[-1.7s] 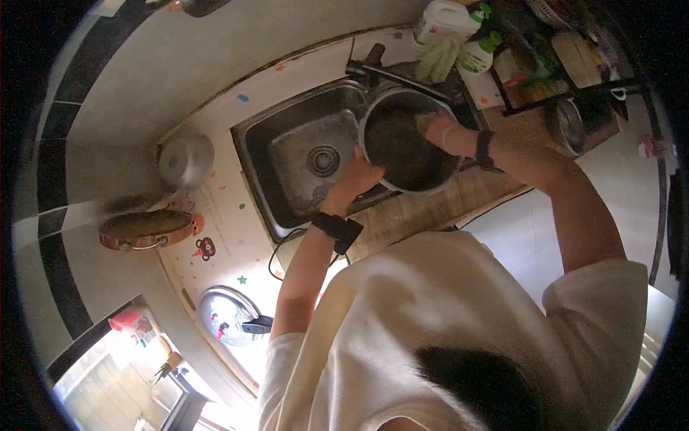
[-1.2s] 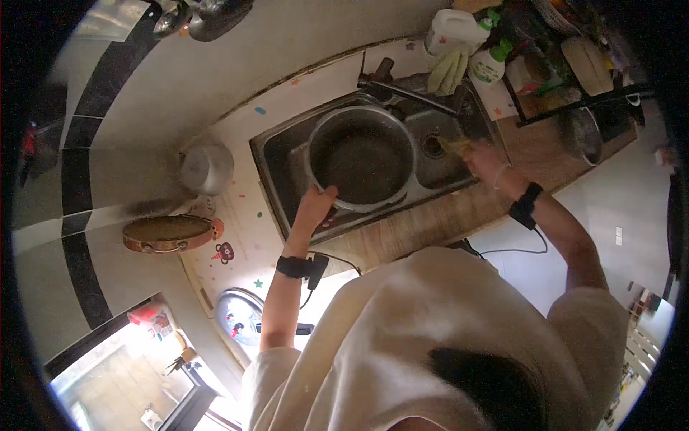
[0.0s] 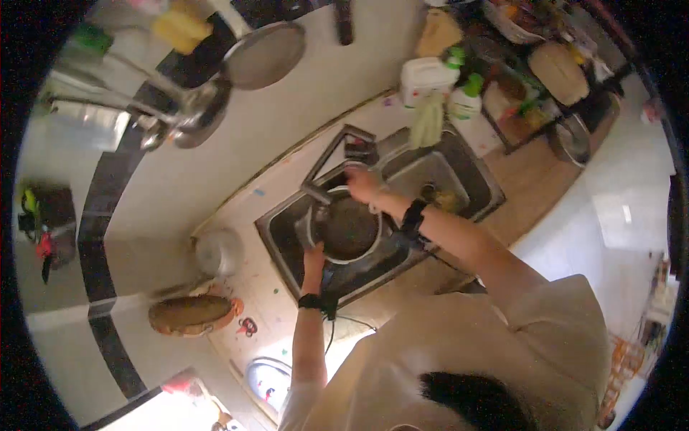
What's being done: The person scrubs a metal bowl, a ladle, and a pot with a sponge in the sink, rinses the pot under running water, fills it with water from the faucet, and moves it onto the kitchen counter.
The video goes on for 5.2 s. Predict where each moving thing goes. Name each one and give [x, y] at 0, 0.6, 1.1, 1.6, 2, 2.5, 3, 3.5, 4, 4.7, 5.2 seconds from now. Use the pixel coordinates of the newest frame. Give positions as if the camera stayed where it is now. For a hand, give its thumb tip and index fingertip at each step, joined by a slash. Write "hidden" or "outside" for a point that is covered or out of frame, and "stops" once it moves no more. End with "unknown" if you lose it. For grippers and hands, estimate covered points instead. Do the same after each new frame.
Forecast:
metal pressure cooker pot: [344, 224] [346, 225] [346, 225] [346, 225] [346, 225] [343, 229] [352, 241] [360, 248] [339, 254] [348, 240] [346, 237]
left hand: [322, 243]/[320, 244] [311, 205]/[319, 198] [318, 213]/[327, 210] [317, 205]/[325, 202] [315, 242]/[308, 234] [334, 267]/[330, 253] [346, 254]/[340, 246] [350, 259]/[349, 264] [324, 290]/[323, 293] [332, 246]/[330, 248] [339, 248]/[338, 247]
right hand: [355, 194]/[355, 184] [349, 152]/[340, 139] [321, 226]/[318, 219] [328, 221]/[328, 220] [320, 221]/[314, 223] [318, 221]/[324, 193] [344, 224]/[344, 196] [347, 226]/[352, 188] [347, 212]/[348, 209] [369, 223]/[366, 226] [381, 218]/[378, 220]

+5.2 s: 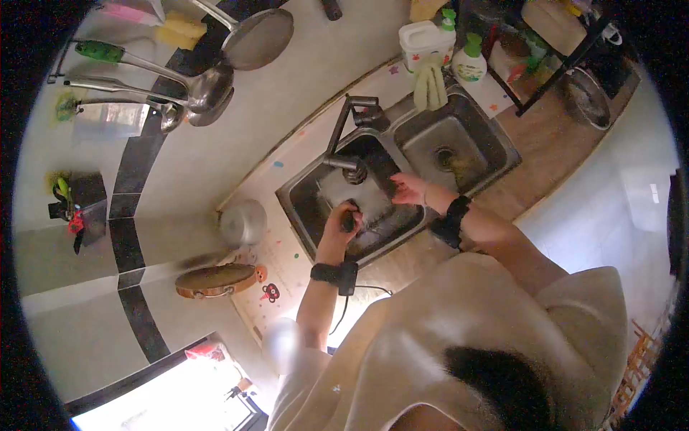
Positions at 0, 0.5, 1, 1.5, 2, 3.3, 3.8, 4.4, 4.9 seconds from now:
metal pressure cooker pot: [355, 197] [353, 208] [340, 227] [377, 215] [403, 202] [365, 201] [387, 173] [402, 177] [373, 199]
left hand: [349, 208]/[349, 207] [347, 250]/[343, 223] [323, 281]/[320, 248] [333, 270]/[338, 234] [348, 243]/[344, 211] [329, 221]/[324, 221] [349, 190]/[345, 192] [361, 182]/[354, 179] [334, 217]/[331, 214]
right hand: [394, 181]/[392, 183] [390, 160]/[393, 156] [369, 198]/[368, 184] [397, 175]/[398, 165] [430, 163]/[425, 156] [405, 176]/[414, 152] [418, 155]/[430, 130] [437, 165]/[451, 140] [410, 178]/[424, 156]

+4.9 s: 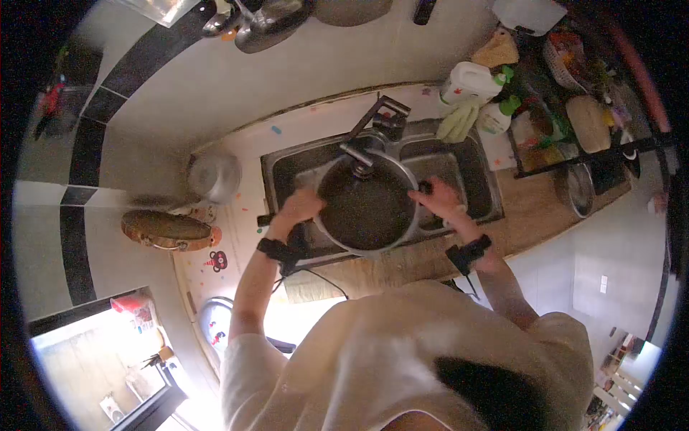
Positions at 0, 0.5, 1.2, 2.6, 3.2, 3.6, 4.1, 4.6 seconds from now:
metal pressure cooker pot: [366, 201] [336, 196] [330, 200] [309, 227] [324, 212] [343, 198] [356, 190] [375, 195]
left hand: [320, 205]/[317, 201] [295, 200]/[291, 188] [307, 185]/[296, 170] [332, 186]/[323, 179] [307, 185]/[300, 176] [316, 214]/[300, 197] [333, 228]/[325, 214] [345, 224]/[337, 211]
right hand: [414, 195]/[430, 179] [381, 184]/[392, 169] [365, 192]/[372, 198] [408, 224]/[411, 202] [409, 220]/[411, 200] [410, 223]/[414, 202] [411, 214]/[411, 205] [417, 194]/[421, 199]

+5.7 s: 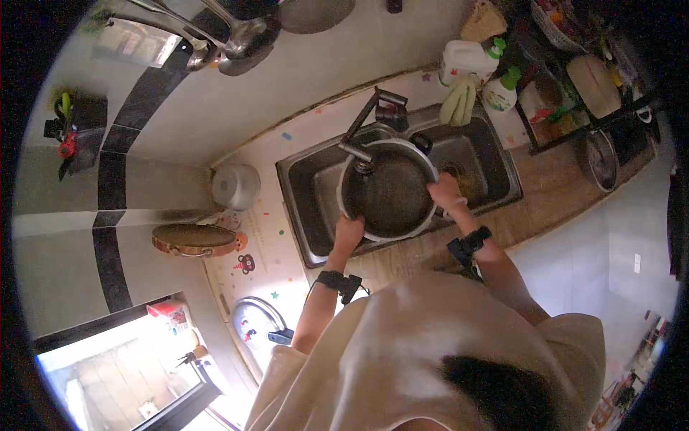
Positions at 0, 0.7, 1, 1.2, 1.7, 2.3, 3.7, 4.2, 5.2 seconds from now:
left hand: [360, 216]/[350, 207] [361, 225]/[363, 222] [360, 225]/[363, 224] [360, 224]/[362, 223] [361, 224]/[361, 225] [362, 224]/[361, 224] [361, 226]/[360, 227] [363, 224]/[362, 227] [367, 229]/[365, 229]
right hand: [429, 184]/[438, 184] [431, 187]/[435, 185] [430, 185]/[436, 184] [430, 184]/[436, 184] [430, 188]/[435, 184] [430, 186]/[436, 184] [434, 183]/[438, 182] [432, 182]/[436, 182] [365, 96]/[375, 97]

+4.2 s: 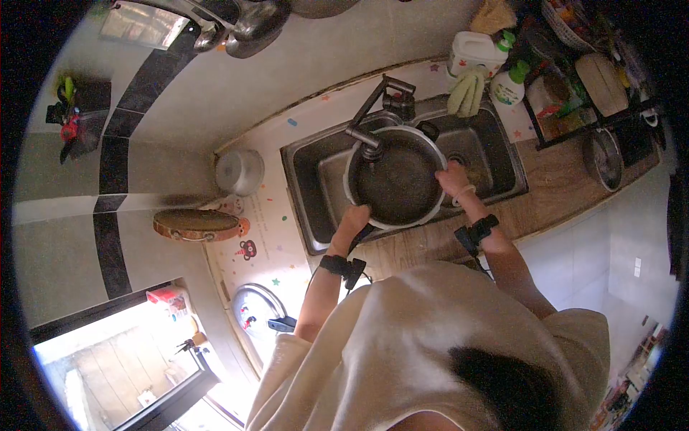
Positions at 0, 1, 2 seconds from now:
metal pressure cooker pot: [396, 178] [400, 180] [353, 184]
left hand: [367, 212]/[365, 214] [371, 217]/[368, 217] [330, 219]/[327, 218]
right hand: [438, 172]/[442, 171] [373, 83]/[382, 84] [477, 126]/[483, 112]

